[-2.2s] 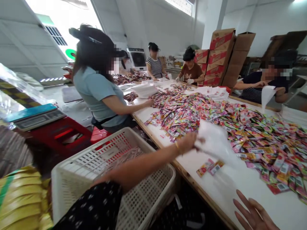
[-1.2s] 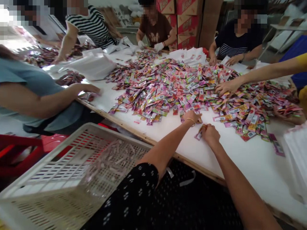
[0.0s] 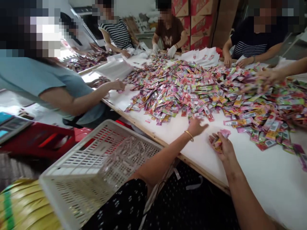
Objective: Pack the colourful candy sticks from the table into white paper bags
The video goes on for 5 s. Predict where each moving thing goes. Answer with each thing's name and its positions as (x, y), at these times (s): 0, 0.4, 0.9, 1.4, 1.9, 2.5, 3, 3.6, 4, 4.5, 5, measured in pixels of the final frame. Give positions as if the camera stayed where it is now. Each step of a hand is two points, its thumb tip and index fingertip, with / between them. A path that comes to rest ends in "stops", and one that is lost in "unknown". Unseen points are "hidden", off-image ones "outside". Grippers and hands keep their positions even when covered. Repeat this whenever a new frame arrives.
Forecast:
bunch of pink, purple and orange candy sticks: (220, 141) (217, 141) (214, 142) (227, 145) (235, 146) (226, 143) (224, 144) (227, 144) (224, 149) (203, 126) (210, 121)
white paper bag: hidden hidden hidden hidden hidden hidden hidden outside outside outside (273, 193)
right hand: (217, 132)/(217, 134) (213, 132)/(213, 136) (214, 136)/(210, 138) (224, 139)/(226, 138) (231, 139)/(232, 140) (219, 141)/(221, 141) (217, 142)/(221, 141) (230, 142)/(225, 139) (261, 149)/(247, 144) unknown

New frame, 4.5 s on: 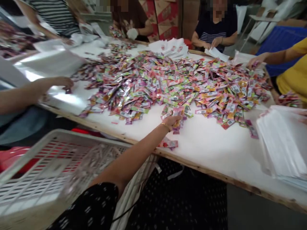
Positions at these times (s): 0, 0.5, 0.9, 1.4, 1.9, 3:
bunch of pink, purple and orange candy sticks: (177, 118) (179, 114) (190, 121) (189, 126) (194, 119) (201, 116)
white paper bag: (287, 139) (229, 160) (208, 165) (208, 169) (200, 154) (192, 147)
left hand: (184, 120)/(184, 120) (184, 109)/(185, 113) (193, 127)/(190, 122) (192, 134)/(191, 132) (193, 129)/(192, 120) (195, 129)/(195, 123)

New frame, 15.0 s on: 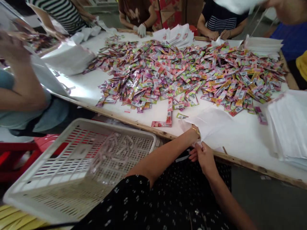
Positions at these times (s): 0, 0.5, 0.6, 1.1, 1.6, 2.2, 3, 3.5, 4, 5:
white paper bag: (209, 128) (203, 134) (203, 134) (202, 137) (210, 143) (209, 144) (211, 137) (198, 127) (122, 40) (122, 40)
bunch of green and red candy sticks: hidden hidden hidden hidden hidden hidden hidden hidden (183, 118) (175, 106)
right hand: (195, 142)/(195, 148) (209, 158)/(208, 161) (209, 158)/(208, 162) (216, 160)/(217, 164) (232, 166)/(236, 153) (222, 168)/(214, 161) (222, 155)/(227, 148) (212, 130)/(208, 126) (202, 126)/(203, 127) (181, 110)/(181, 106)

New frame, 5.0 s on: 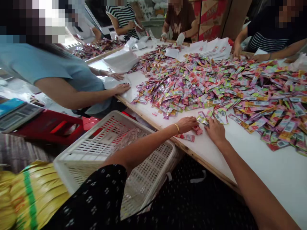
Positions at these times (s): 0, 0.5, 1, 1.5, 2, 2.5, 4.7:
bunch of green and red candy sticks: (202, 120) (215, 134) (226, 135) (241, 138) (238, 141) (240, 141) (230, 141)
left hand: (193, 126)/(196, 125) (186, 140)/(186, 135) unknown
right hand: (208, 125)/(208, 121) (213, 133)/(216, 133) (221, 133)/(219, 132) (236, 131)/(241, 133) (233, 133)/(236, 134) (236, 134)/(237, 135) outside

